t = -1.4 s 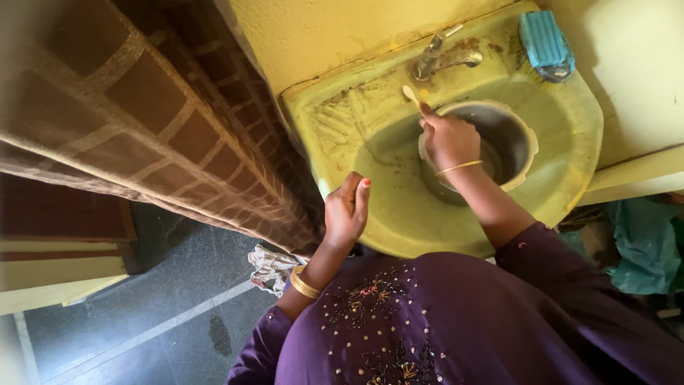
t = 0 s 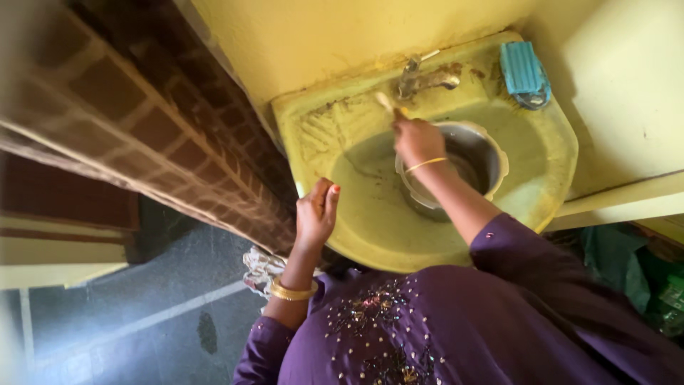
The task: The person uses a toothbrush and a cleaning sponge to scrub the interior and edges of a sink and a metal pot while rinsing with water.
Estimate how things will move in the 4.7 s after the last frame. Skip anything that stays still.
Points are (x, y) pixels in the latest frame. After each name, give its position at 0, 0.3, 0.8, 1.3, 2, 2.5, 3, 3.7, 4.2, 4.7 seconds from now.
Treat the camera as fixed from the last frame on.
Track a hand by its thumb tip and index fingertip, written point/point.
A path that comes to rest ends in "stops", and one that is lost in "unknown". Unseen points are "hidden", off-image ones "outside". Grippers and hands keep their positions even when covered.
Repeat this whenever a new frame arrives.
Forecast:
white and yellow toothbrush: (393, 110) (341, 135) (327, 129) (387, 94) (324, 100) (324, 101) (318, 158) (323, 160) (302, 111) (326, 187)
left hand: (338, 184)/(332, 191) (344, 190)/(337, 193) (349, 195)/(341, 199) (353, 194)/(343, 198) (352, 195)/(344, 200) (351, 196)/(344, 199) (339, 195)/(337, 199) (330, 198)/(333, 204) (324, 197)/(330, 206) (317, 193)/(322, 203)
right hand: (393, 134)/(393, 137) (357, 152)/(358, 151) (350, 146)/(340, 122) (413, 93)/(399, 87) (349, 87)/(331, 92) (350, 108)/(332, 98) (345, 153)/(314, 152) (354, 157)/(333, 158) (335, 119)/(306, 109) (354, 195)/(334, 188)

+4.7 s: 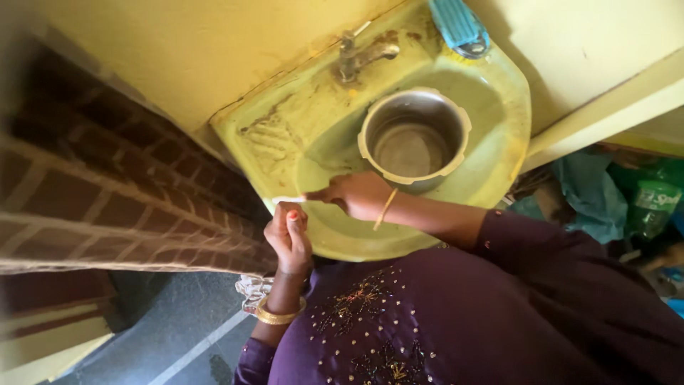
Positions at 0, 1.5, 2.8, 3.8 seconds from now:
white and yellow toothbrush: (300, 199) (305, 185) (286, 185) (264, 159)
left hand: (291, 210)/(301, 217) (233, 219)/(238, 218) (277, 220)/(263, 206) (279, 222)/(269, 210)
right hand: (330, 199)/(308, 197) (335, 182)/(316, 175) (305, 196)/(290, 182) (278, 166)/(272, 159)

